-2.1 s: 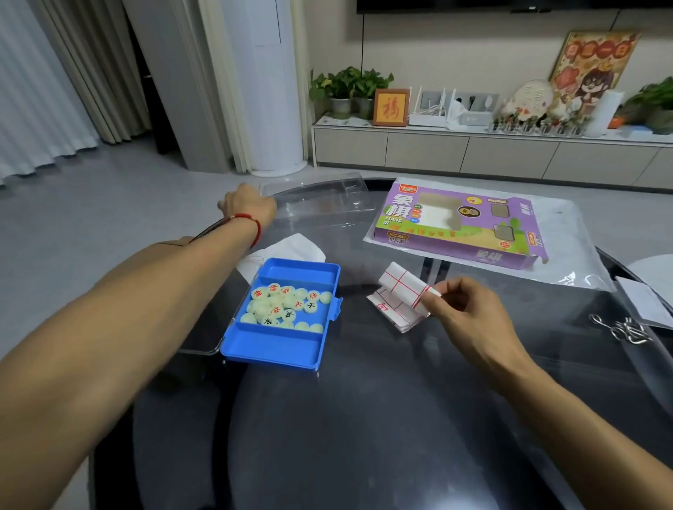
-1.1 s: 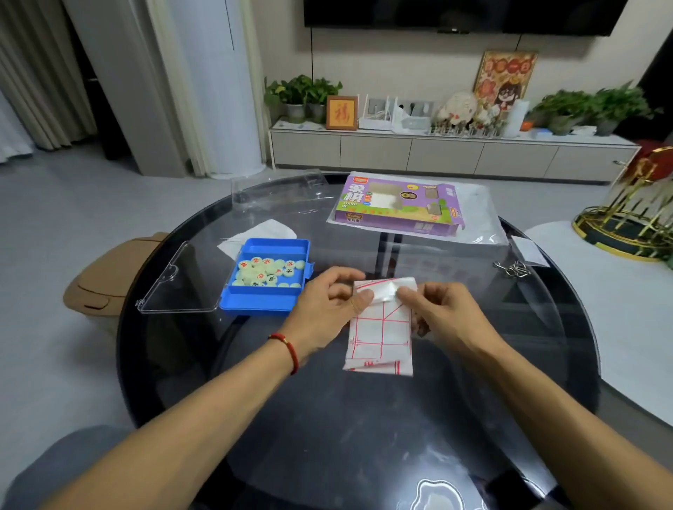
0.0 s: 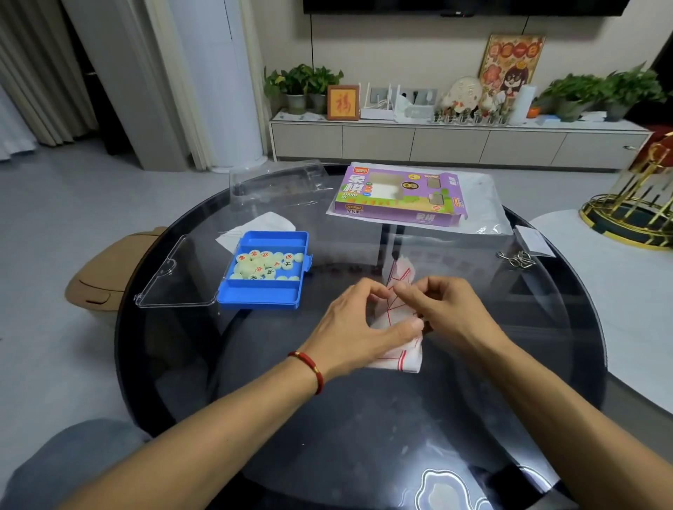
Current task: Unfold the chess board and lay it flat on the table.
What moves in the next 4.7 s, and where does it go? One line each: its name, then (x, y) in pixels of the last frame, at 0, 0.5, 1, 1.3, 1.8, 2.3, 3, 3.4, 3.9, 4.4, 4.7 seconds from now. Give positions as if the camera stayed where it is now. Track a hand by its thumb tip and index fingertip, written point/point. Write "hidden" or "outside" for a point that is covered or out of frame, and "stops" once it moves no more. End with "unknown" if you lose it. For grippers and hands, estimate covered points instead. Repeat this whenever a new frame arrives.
white plastic chess board sheet with red grid: (397, 319) (392, 336) (399, 326) (399, 321) (393, 296) (380, 275) (386, 333) (398, 337) (400, 360) (410, 336) (410, 319)
left hand: (418, 320)/(392, 294) (406, 310)/(383, 288) (392, 292)/(376, 287) (375, 296)/(372, 286) (349, 273)/(343, 264) (311, 254)/(294, 246) (325, 248)/(312, 229) (332, 257)/(300, 235) (407, 274)/(400, 281) (333, 264)/(332, 260) (318, 256)/(324, 244)
right hand: (395, 280)/(403, 304) (384, 287)/(383, 306) (396, 297)/(393, 287) (397, 294)/(397, 282) (437, 280)/(435, 280) (475, 289)/(484, 275) (413, 290)/(412, 274) (418, 285)/(421, 301) (389, 290)/(425, 310) (477, 275)/(491, 298) (495, 266)/(507, 291)

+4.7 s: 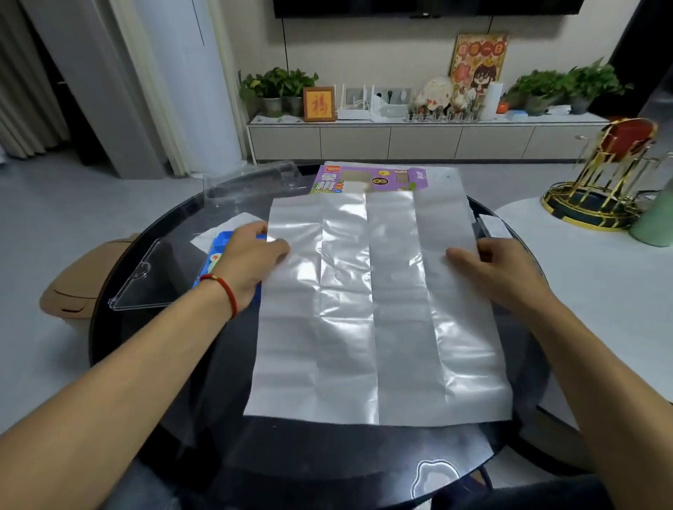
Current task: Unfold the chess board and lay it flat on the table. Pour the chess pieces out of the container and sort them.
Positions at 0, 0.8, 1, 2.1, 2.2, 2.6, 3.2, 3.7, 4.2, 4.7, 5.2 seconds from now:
white plastic chess board sheet with red grid: (375, 305) (412, 284) (390, 317) (380, 300) stops
blue plastic container with clear hinged lid: (218, 256) (218, 256) (218, 256) (218, 256) (218, 256) (218, 256) (218, 256) (218, 256) (218, 256) (108, 250) outside
left hand: (285, 250)/(291, 238) (285, 241)/(284, 250) (279, 322)/(293, 341) (377, 308)/(375, 271) (377, 309)/(374, 272) (363, 269)/(351, 243) (366, 328)/(359, 288) (246, 275)/(238, 249) (178, 306)/(182, 320) (181, 286)/(193, 288) (135, 292)/(147, 283)
right hand: (450, 250)/(463, 273) (510, 268)/(505, 269) (498, 333)/(479, 341) (407, 268)/(420, 243) (407, 267)/(419, 242) (397, 270)/(404, 234) (390, 313)/(390, 269) (317, 289)/(317, 259) (209, 267)/(236, 262) (204, 295)/(217, 267) (180, 267)/(181, 258)

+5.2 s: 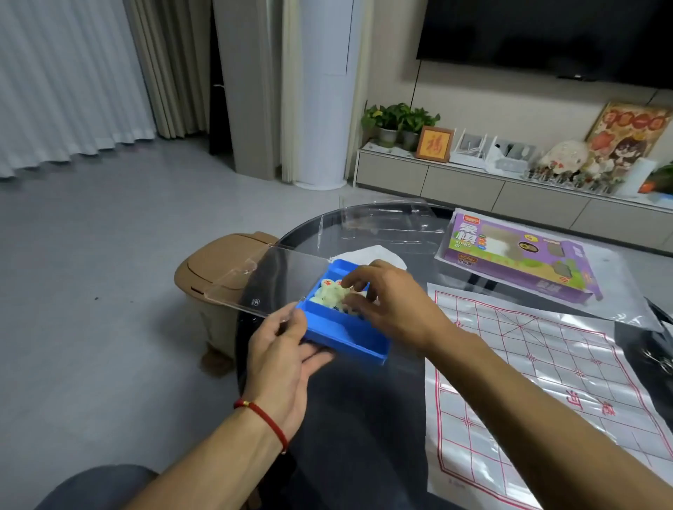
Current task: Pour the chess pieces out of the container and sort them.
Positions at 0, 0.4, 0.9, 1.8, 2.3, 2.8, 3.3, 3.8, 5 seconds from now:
blue plastic container with clear hinged lid: (348, 309) (332, 312) (323, 306) (299, 296) (304, 299) (304, 303) (298, 299) (296, 301) (310, 304)
round pale green chess piece: hidden hidden hidden hidden hidden hidden (347, 287) (362, 324) hidden
left hand: (299, 310)/(305, 302) (280, 313)/(284, 303) (266, 311)/(272, 302) (246, 311)/(250, 300) (251, 308)/(254, 298) (251, 310)/(254, 300) (244, 309)/(246, 299) (244, 310)/(245, 301) (257, 313)/(259, 301)
right hand: (343, 297)/(341, 285) (327, 302)/(315, 283) (329, 311)/(320, 286) (362, 331)/(368, 329) (333, 307)/(331, 292) (337, 306)/(334, 292) (350, 285)/(354, 284) (371, 322)/(359, 314) (317, 306)/(316, 286)

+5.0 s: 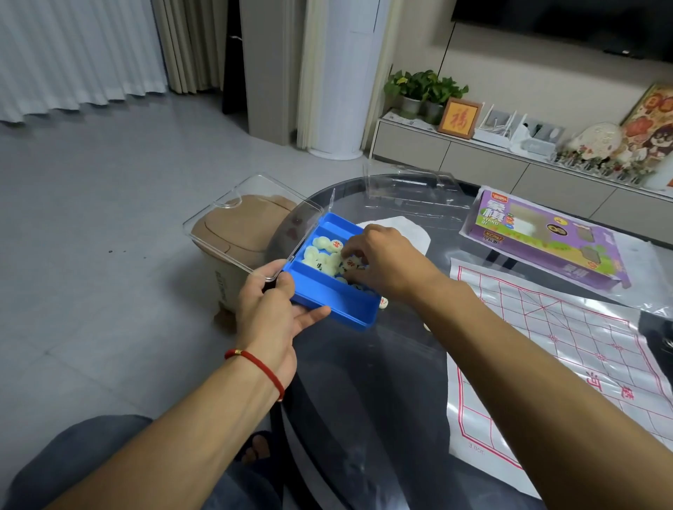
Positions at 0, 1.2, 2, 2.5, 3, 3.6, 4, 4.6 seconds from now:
round chess piece with black character: hidden (403, 286) (402, 303) stops
right hand: (344, 271)/(342, 251) (405, 287)/(404, 283) (347, 269)/(334, 263) (368, 269)/(355, 266) (362, 286)/(349, 278) (364, 289)/(353, 284) (375, 270)/(364, 264) (447, 243)/(445, 234)

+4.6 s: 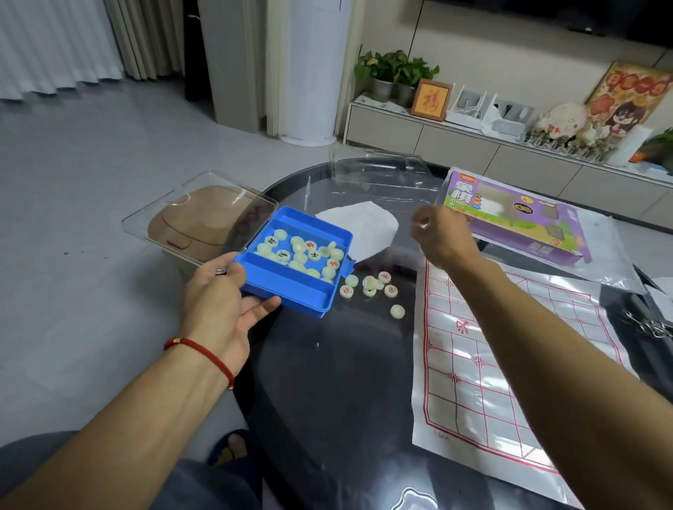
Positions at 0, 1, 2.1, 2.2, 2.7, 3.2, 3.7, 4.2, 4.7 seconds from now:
blue plastic container with clear hinged lid: (297, 259) (302, 262) (301, 267) (301, 265) (306, 270) (304, 266) (306, 269) (299, 268) (291, 260)
round pale green chess piece: (423, 223) (372, 273) hidden hidden hidden hidden hidden hidden hidden
left hand: (240, 263)/(243, 253) (245, 262)/(247, 253) (247, 266)/(251, 256) (248, 265)/(252, 255) (252, 268)/(256, 258) (249, 265)/(254, 255) (251, 267)/(253, 257) (242, 270)/(244, 258) (234, 266)/(235, 254)
right hand: (413, 226)/(412, 218) (370, 266)/(370, 263) (313, 267)/(311, 250) (314, 264)/(314, 246) (318, 261)/(317, 251) (323, 263)/(310, 251) (323, 263)/(313, 256) (357, 230)/(347, 224) (367, 274)/(357, 264)

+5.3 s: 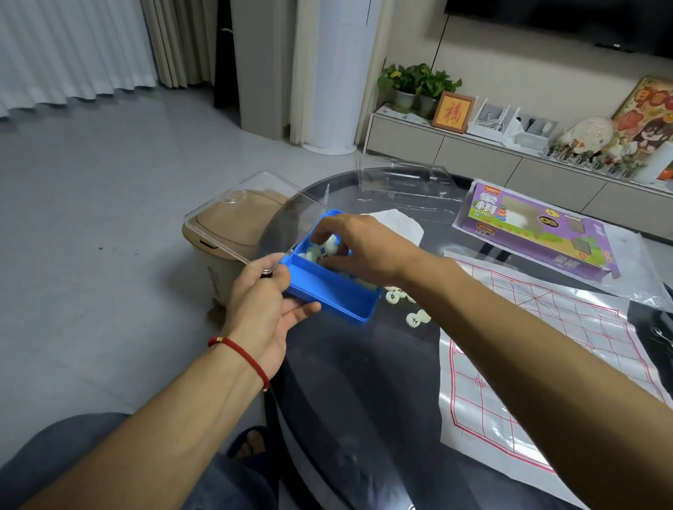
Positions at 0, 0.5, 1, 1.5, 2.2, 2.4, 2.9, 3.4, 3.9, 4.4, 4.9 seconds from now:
blue plastic container with clear hinged lid: (334, 266) (334, 268) (333, 267) (333, 269) (320, 260) (324, 260) (320, 259) (325, 262) (330, 266) (331, 269) (315, 265)
round pale green chess piece: hidden hidden hidden (355, 276) (390, 275) (381, 310) stops
left hand: (283, 266)/(288, 254) (283, 266)/(287, 254) (282, 267)/(286, 256) (282, 269)/(285, 259) (267, 262)/(270, 251) (271, 262)/(273, 252) (271, 262)/(273, 249) (274, 263)/(278, 252) (276, 266)/(280, 256) (278, 268)/(280, 257) (263, 267)/(263, 256)
right hand: (321, 259)/(317, 240) (342, 283)/(315, 255) (353, 286)/(338, 272) (354, 279)/(343, 274) (392, 268)/(387, 265) (394, 242)/(392, 243) (351, 276)/(339, 258) (353, 285)/(345, 258) (362, 285)/(354, 261) (365, 284)/(361, 275) (396, 258)/(392, 252)

